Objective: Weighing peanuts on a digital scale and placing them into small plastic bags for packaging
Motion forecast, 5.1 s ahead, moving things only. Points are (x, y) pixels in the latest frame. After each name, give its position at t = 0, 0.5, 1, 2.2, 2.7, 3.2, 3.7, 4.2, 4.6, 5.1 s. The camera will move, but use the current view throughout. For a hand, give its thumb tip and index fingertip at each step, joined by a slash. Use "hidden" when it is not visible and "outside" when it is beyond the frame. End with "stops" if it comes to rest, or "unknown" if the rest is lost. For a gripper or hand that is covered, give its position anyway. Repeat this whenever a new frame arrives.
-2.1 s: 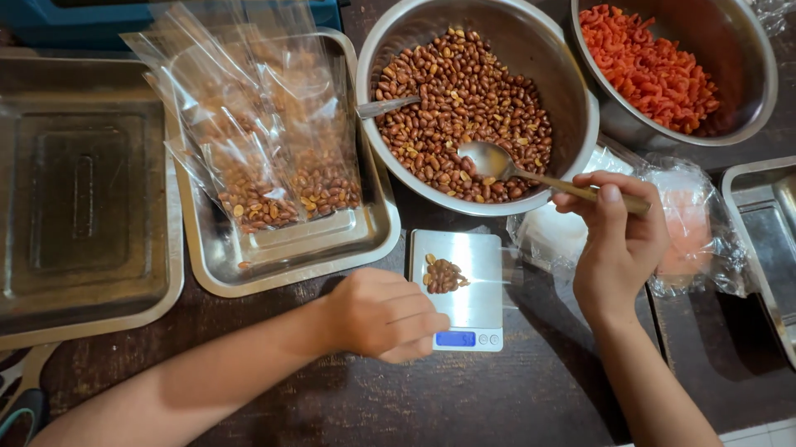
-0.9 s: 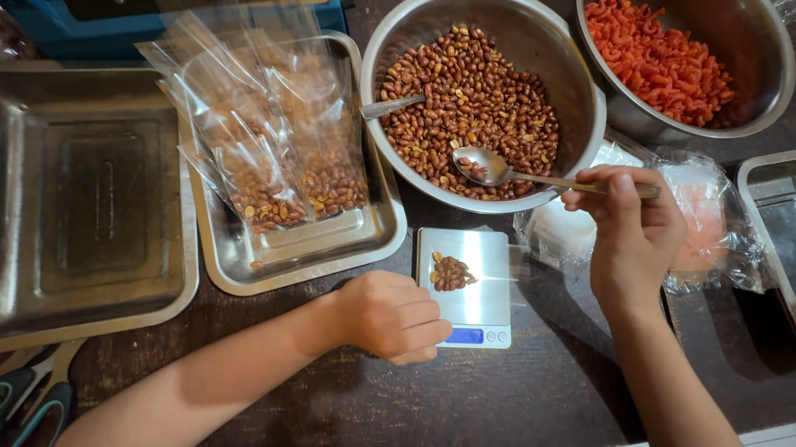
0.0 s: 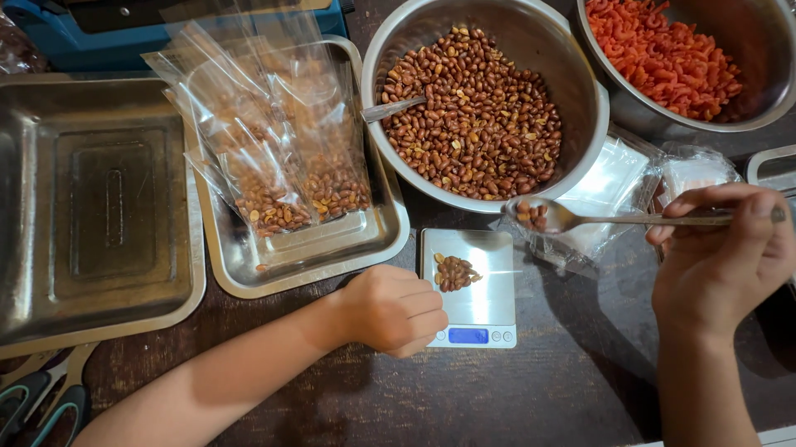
long metal spoon: (622, 220) (628, 223) (646, 224) (638, 238) (563, 263) (539, 285) (551, 290) (589, 267) (638, 220) (575, 170)
small clear plastic bag of peanuts: (471, 268) (471, 268) (471, 268) (481, 265) (481, 274) (468, 284) (461, 280) (460, 272) (464, 275) (481, 273)
left hand: (434, 310)/(410, 325) (463, 281)/(473, 262) (455, 276)/(478, 272) (455, 277)/(465, 277) (463, 286)/(478, 282) (473, 305)/(482, 280) (468, 305)/(468, 259) (463, 299)/(461, 254) (466, 299)/(469, 265) (470, 305)/(477, 268)
right hand: (759, 196)/(710, 204) (779, 193)/(712, 192) (763, 194)/(731, 191) (760, 204)/(723, 206) (691, 224)/(636, 229) (643, 283)/(608, 271) (643, 327)/(652, 315) (745, 317)/(701, 305) (775, 313)/(718, 266) (658, 228)/(643, 196)

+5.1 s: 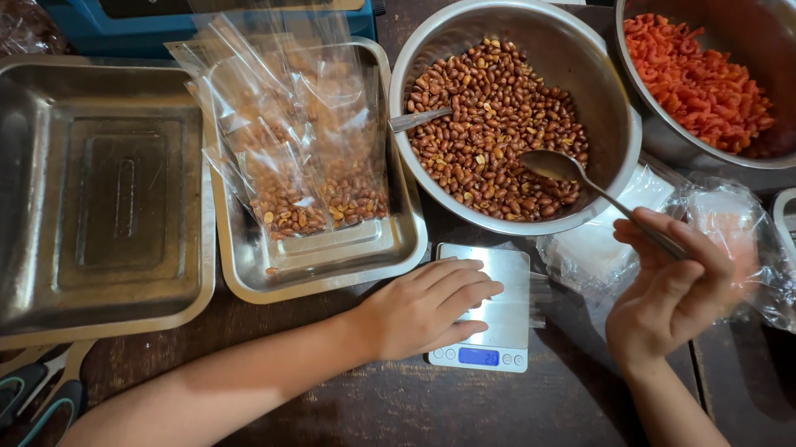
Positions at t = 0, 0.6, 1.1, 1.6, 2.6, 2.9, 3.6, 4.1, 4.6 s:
long metal spoon: (607, 197) (578, 202) (611, 211) (649, 220) (676, 239) (671, 255) (664, 273) (643, 293) (676, 261)
left hand: (486, 327)/(496, 290) (490, 335)/(500, 292) (488, 331)/(487, 309) (485, 326)/(470, 309) (486, 367)/(437, 341) (481, 368)/(438, 342) (475, 381)/(422, 357) (476, 375)/(424, 355) (474, 367)/(422, 350)
right hand: (694, 267)/(677, 230) (692, 230)/(654, 211) (750, 242)/(698, 223) (768, 250)/(741, 237) outside/(761, 249) outside/(769, 240) outside/(736, 240) (795, 325)/(726, 299) outside/(778, 270)

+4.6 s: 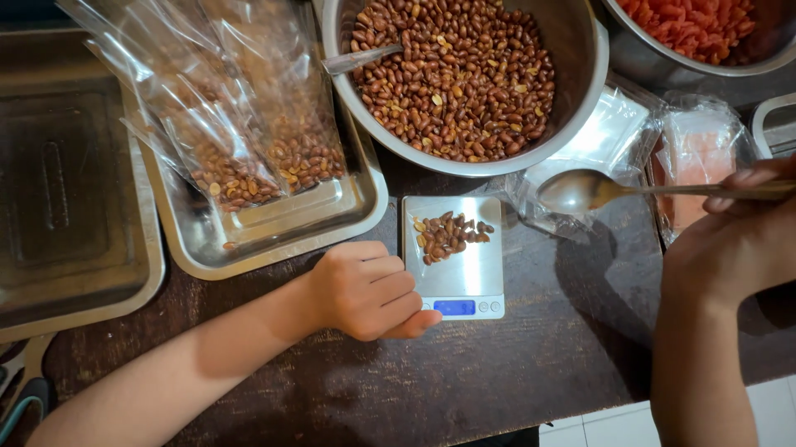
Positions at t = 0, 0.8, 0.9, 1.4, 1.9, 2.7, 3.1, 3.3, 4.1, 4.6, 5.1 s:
long metal spoon: (653, 190) (549, 134) (554, 135) (592, 138) (631, 144) (643, 180) (634, 187) (629, 191) (582, 242) (597, 234) (588, 238)
left hand: (439, 318)/(388, 308) (444, 315)/(397, 305) (442, 318)/(414, 299) (439, 317)/(403, 303) (437, 312)/(390, 303) (434, 311)/(386, 303) (433, 311)/(385, 303) (434, 311)/(386, 302) (444, 308)/(397, 300) (451, 284)/(443, 266) (455, 278)/(466, 249)
right hand: (788, 178)/(756, 186) (644, 133)/(624, 135) (655, 128)/(633, 136) (709, 128)/(679, 142) (785, 140)/(736, 155) (781, 132)/(752, 156) (747, 132)/(728, 157) (748, 130)/(715, 155) (703, 288)/(650, 258) (738, 277)/(679, 248) (738, 295)/(681, 257)

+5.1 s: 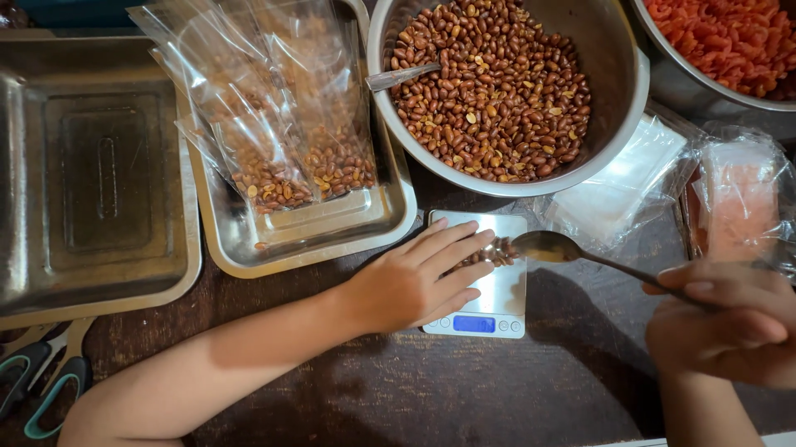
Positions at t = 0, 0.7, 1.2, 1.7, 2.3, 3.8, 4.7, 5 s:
long metal spoon: (616, 266) (606, 268) (673, 232) (658, 225) (641, 210) (561, 148) stops
small clear plastic bag of peanuts: (491, 252) (484, 254) (490, 272) (478, 273) (486, 274) (471, 266) (493, 268) (501, 257)
left hand: (477, 294)/(490, 267) (447, 262)/(479, 246) (454, 279)/(473, 270) (470, 284)/(477, 272) (469, 280)/(485, 268) (444, 269)/(450, 292) (477, 290)/(491, 261) (476, 290)/(494, 255)
right hand: (775, 339)/(713, 293) (795, 393)/(742, 358) outside/(759, 280) outside/(758, 270) outside/(759, 257) (610, 217)/(584, 194) (600, 237)/(618, 224) (562, 280)/(567, 251)

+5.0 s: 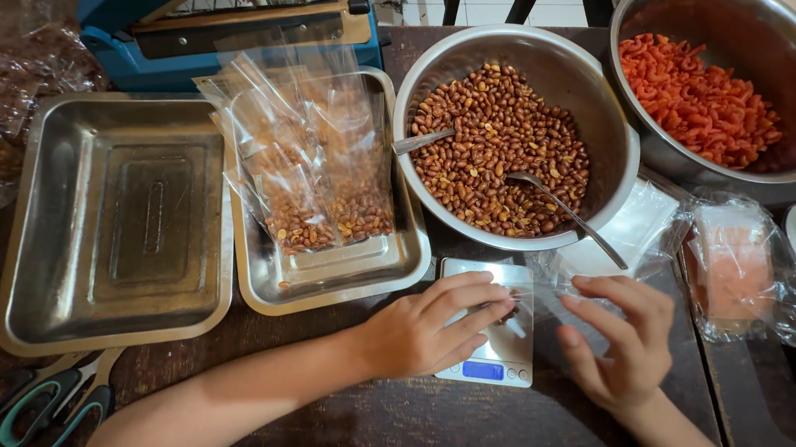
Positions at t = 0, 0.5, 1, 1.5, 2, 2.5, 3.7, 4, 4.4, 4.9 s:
small clear plastic bag of peanuts: (512, 304) (521, 300) (506, 302) (497, 316) (493, 316) (485, 320) (501, 324) (505, 329) (504, 316) (496, 317)
left hand: (489, 334)/(506, 302) (488, 337)/(510, 307) (476, 322)/(474, 294) (473, 325)/(479, 309) (472, 332)/(484, 303) (478, 332)/(484, 323) (475, 339)/(487, 313) (471, 339)/(494, 324) (457, 325)/(491, 305) (478, 332)/(485, 299)
right hand: (569, 328)/(573, 301) (529, 331)/(570, 280) (534, 326)/(553, 297) (506, 341)/(515, 311) (511, 327)/(505, 320) (491, 338)/(489, 324) (508, 337)/(509, 320) (511, 341)/(512, 323) (530, 315)/(520, 303) (517, 323)/(510, 311)

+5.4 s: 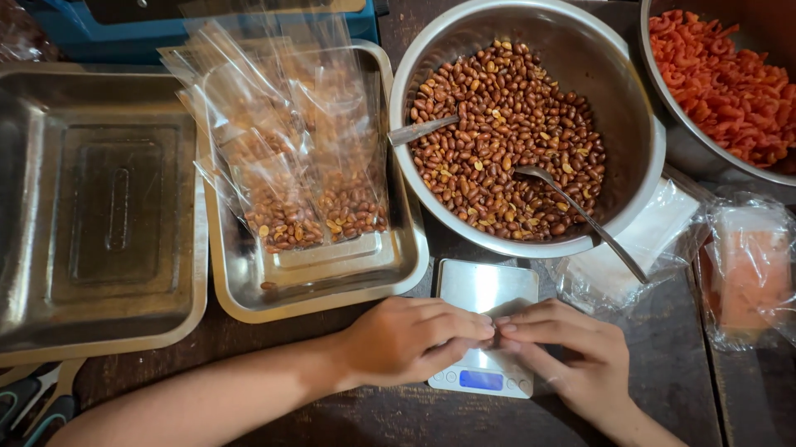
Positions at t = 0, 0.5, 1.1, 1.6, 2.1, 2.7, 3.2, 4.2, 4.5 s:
small clear plastic bag of peanuts: (495, 330) (500, 323) (492, 315) (502, 313) (497, 314) (492, 331) (485, 316) (341, 234) (337, 211)
left hand: (474, 348)/(487, 337) (463, 329)/(487, 333) (467, 338)/(490, 321) (482, 324)/(501, 321) (493, 348)/(500, 299) (482, 353)/(491, 323) (451, 320)/(465, 310) (351, 227)/(354, 181) (414, 279)/(427, 249)
right hand: (507, 347)/(501, 337) (530, 331)/(513, 324) (535, 324)/(510, 326) (506, 335)/(511, 292) (510, 325)/(513, 302) (510, 346)/(518, 301) (580, 338)/(540, 287) (547, 301)/(535, 280) (562, 291)/(556, 282)

